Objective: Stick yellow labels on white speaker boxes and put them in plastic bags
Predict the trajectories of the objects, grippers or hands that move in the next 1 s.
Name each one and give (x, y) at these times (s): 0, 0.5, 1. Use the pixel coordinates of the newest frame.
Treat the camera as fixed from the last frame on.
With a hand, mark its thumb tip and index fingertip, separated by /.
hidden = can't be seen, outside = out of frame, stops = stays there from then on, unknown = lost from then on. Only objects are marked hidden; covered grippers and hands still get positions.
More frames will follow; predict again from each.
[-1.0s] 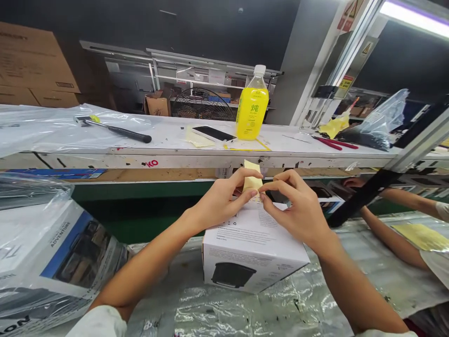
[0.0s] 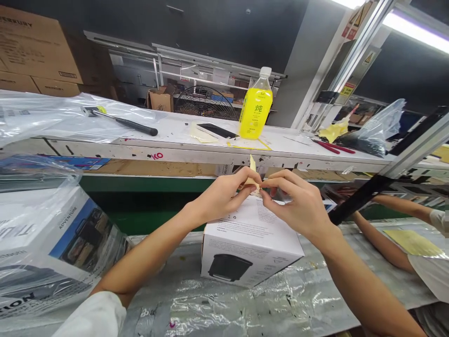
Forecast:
yellow label sheet: (253, 175) (253, 176) (233, 176)
left hand: (253, 188)/(258, 184) (254, 188)/(257, 184) (233, 178)/(229, 178)
right hand: (264, 188)/(260, 188) (262, 189)/(261, 193) (249, 218)/(255, 224)

